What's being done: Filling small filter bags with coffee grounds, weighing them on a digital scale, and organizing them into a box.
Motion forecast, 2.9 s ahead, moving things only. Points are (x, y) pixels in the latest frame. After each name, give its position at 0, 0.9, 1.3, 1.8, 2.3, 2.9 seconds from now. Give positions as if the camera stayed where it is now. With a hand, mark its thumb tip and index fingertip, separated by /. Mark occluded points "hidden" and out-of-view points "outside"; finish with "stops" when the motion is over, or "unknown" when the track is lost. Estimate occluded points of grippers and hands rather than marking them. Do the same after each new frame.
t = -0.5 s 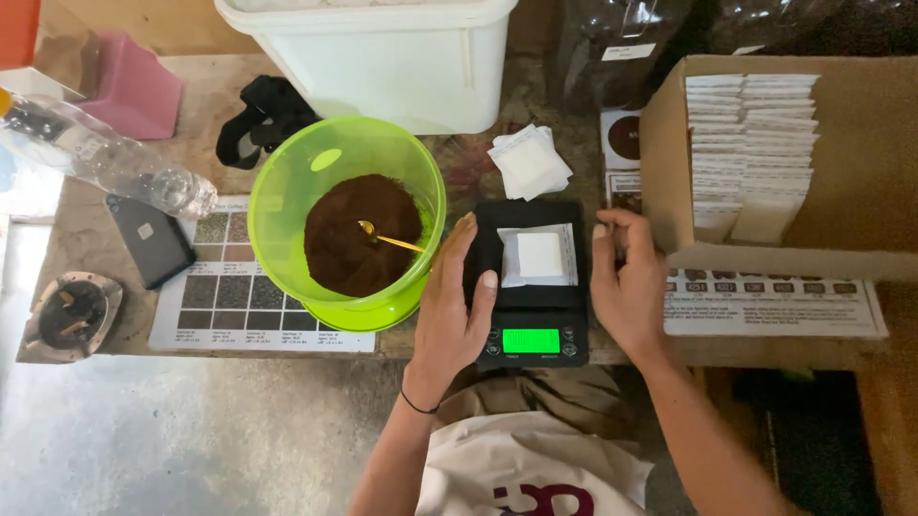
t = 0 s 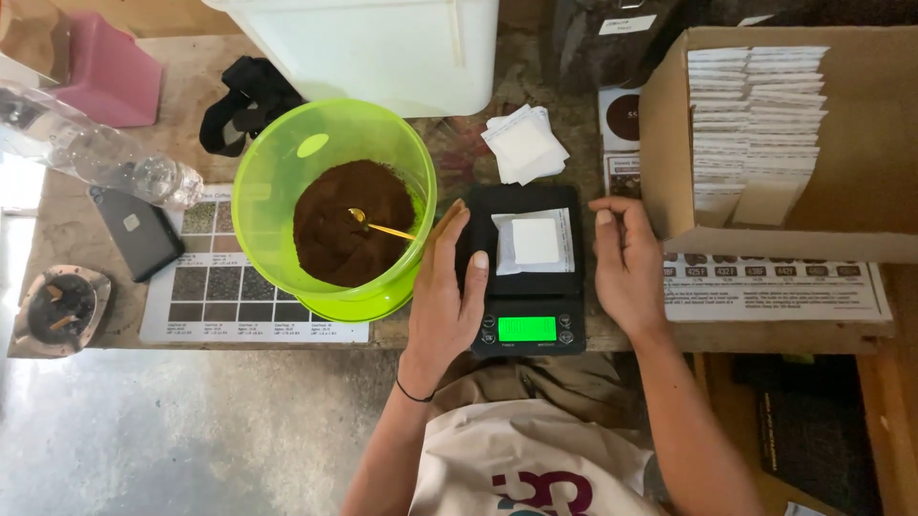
white coffee filter bag: (534, 241) (563, 237) (556, 249) (577, 221) (574, 224) (613, 217)
left hand: (481, 255)/(467, 209) (534, 243)/(532, 215) (541, 227)/(543, 186) (559, 256)/(554, 234) (577, 261)/(574, 230) (623, 247)/(602, 237)
right hand: (610, 215)/(593, 209) (591, 226)/(598, 200) (578, 235)/(547, 175) (588, 188)/(569, 95) (585, 196)/(569, 109) (616, 220)/(626, 230)

